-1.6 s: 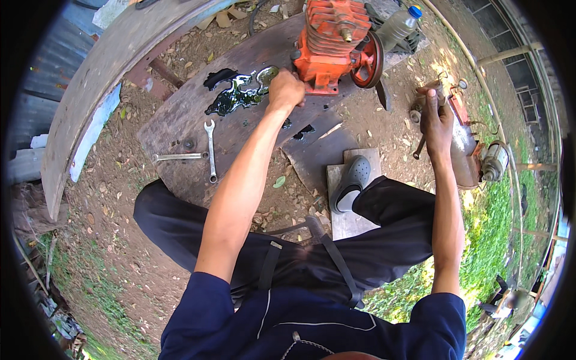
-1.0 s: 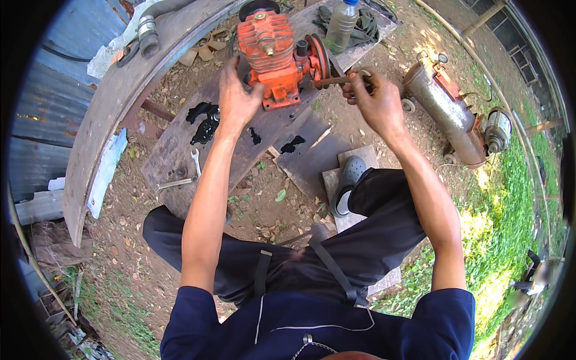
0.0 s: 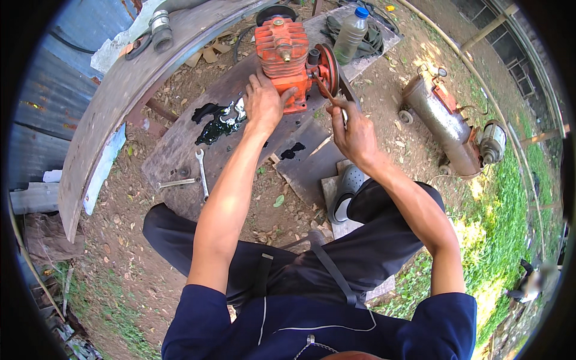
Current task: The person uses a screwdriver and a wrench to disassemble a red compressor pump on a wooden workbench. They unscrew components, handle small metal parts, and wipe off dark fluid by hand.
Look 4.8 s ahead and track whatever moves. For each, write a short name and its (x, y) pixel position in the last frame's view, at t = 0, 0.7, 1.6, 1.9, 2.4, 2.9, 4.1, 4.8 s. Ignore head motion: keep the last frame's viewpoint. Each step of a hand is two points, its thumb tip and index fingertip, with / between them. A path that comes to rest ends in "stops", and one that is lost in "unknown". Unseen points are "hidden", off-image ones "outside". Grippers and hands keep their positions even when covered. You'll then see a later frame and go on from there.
large combination wrench: (329, 97) (331, 49) (334, 89) (333, 72) (335, 47) (344, 70) (326, 99) (330, 54)
right hand: (332, 113)/(336, 103) (340, 13)/(343, 31) (340, 98)/(342, 92) (336, 66)/(341, 68) (349, 10)/(356, 22) (355, 62)/(360, 59) (330, 118)/(332, 112) (336, 13)/(338, 28)

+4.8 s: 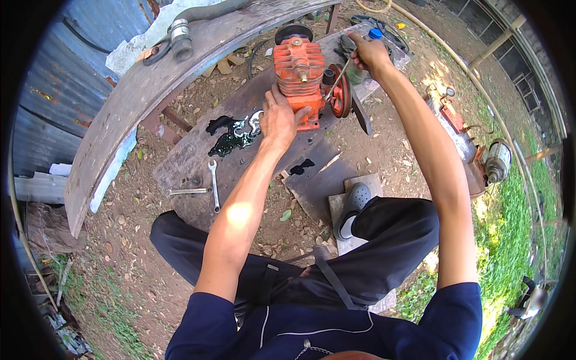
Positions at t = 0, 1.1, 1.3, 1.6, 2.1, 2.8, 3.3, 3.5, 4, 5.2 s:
large combination wrench: (342, 74) (349, 108) (349, 109) (341, 115) (345, 95) (346, 88) (338, 115) (337, 113) (333, 63) (339, 125)
right hand: (349, 33)/(350, 49) (354, 114)/(359, 113) (348, 117)/(352, 117) (341, 127)/(345, 123) (345, 88)/(350, 87) (357, 71)/(361, 73) (337, 131)/(342, 126) (339, 126)/(344, 122) (331, 31)/(338, 40) (341, 150)/(343, 146)

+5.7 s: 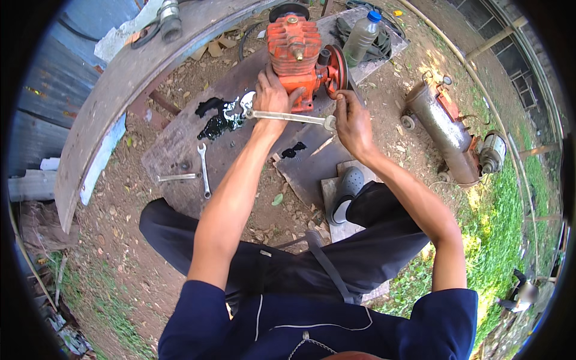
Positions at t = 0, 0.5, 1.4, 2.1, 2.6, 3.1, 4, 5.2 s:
large combination wrench: (293, 118) (284, 114) (325, 92) (337, 80) (334, 57) (332, 56) (326, 52) (340, 85)
left hand: (303, 91)/(267, 65) (302, 95)/(265, 68) (301, 88)/(257, 71) (309, 86)/(266, 76) (308, 87)/(268, 74) (294, 7)/outside (310, 17)/outside (310, 16)/(285, 1)
right hand: (338, 99)/(336, 100) (298, 134)/(303, 131) (324, 117)/(327, 98) (334, 84)/(340, 83) (328, 44)/(331, 49) (340, 25)/(333, 47) (328, 5)/(325, 19) (373, 86)/(358, 99)

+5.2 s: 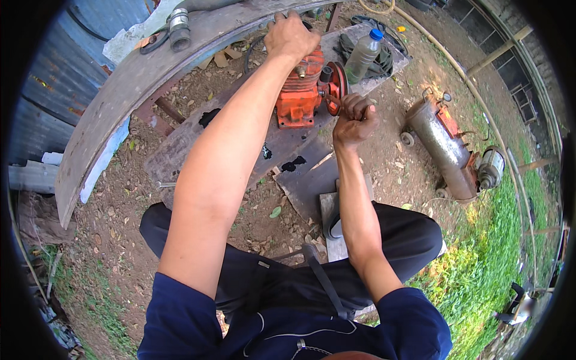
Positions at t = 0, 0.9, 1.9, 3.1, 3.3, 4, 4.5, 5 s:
large combination wrench: (341, 103) (340, 102) (338, 104) (333, 73) (331, 71) (354, 91) (338, 107) (338, 101)
right hand: (373, 105)/(357, 117) (366, 113)/(353, 122) (362, 111)/(352, 124) (341, 24)/(339, 41) (340, 21)/(337, 37) (386, 75)/(373, 92) (356, 122)/(343, 127) (347, 98)/(344, 114)

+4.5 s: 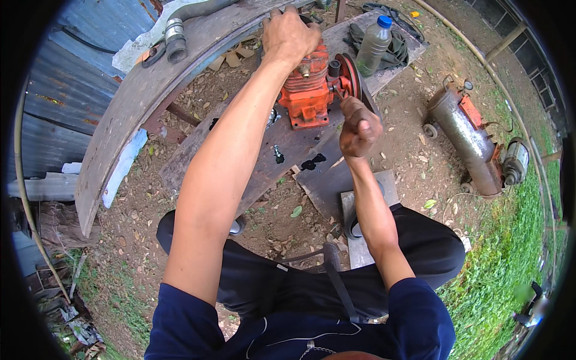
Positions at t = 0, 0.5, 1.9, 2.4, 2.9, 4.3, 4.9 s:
red compressor pump: (306, 81) (309, 80) (316, 76) (314, 77) (316, 78) (314, 85) (318, 87)
large combination wrench: (347, 105) (347, 98) (349, 61) (382, 83) (366, 65) (338, 127) (417, 80)
left hand: (313, 26)/(288, 11) (313, 21)/(292, 8) (317, 20)/(294, 9) (318, 21)/(298, 11) (337, 40)/(287, 11) (308, 72)/(334, 41) (353, 51)/(322, 24)
right hand: (368, 122)/(356, 126) (356, 95)/(356, 113) (355, 25)/(354, 46) (408, 46)/(404, 64) (347, 62)/(363, 68) (324, 119)/(325, 122) (457, 43)/(432, 44)

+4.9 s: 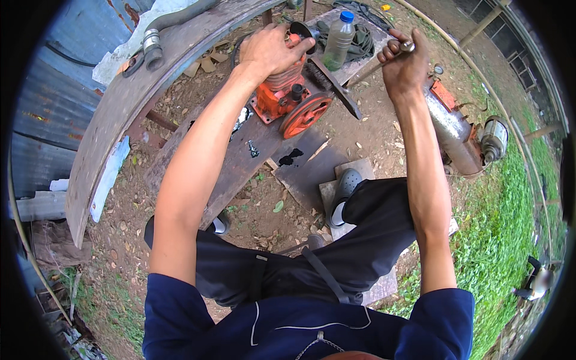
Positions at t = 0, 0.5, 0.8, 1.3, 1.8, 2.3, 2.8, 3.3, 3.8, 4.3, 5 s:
large combination wrench: (375, 67) (359, 69) (372, 88) (326, 97) (331, 108) (335, 120) (341, 134) (310, 126) (298, 108) (302, 104) (299, 97)
left hand: (313, 46)/(284, 24) (303, 58)/(287, 30) (308, 56)/(278, 25) (294, 39)/(268, 35) (293, 35)/(290, 23) (270, 35)/(248, 16) (311, 156)/(320, 163) (285, 120)/(278, 121) (266, 63)/(250, 54) stops
right hand: (412, 27)/(388, 31) (400, 31)/(383, 35) (361, 38)/(360, 48) (312, 107)/(318, 94) (271, 111)/(293, 110) (296, 104)/(300, 93) (360, 82)/(345, 80) (331, 138)/(329, 130) (319, 118)/(307, 110) (321, 104)/(309, 98) (318, 96)/(308, 93)

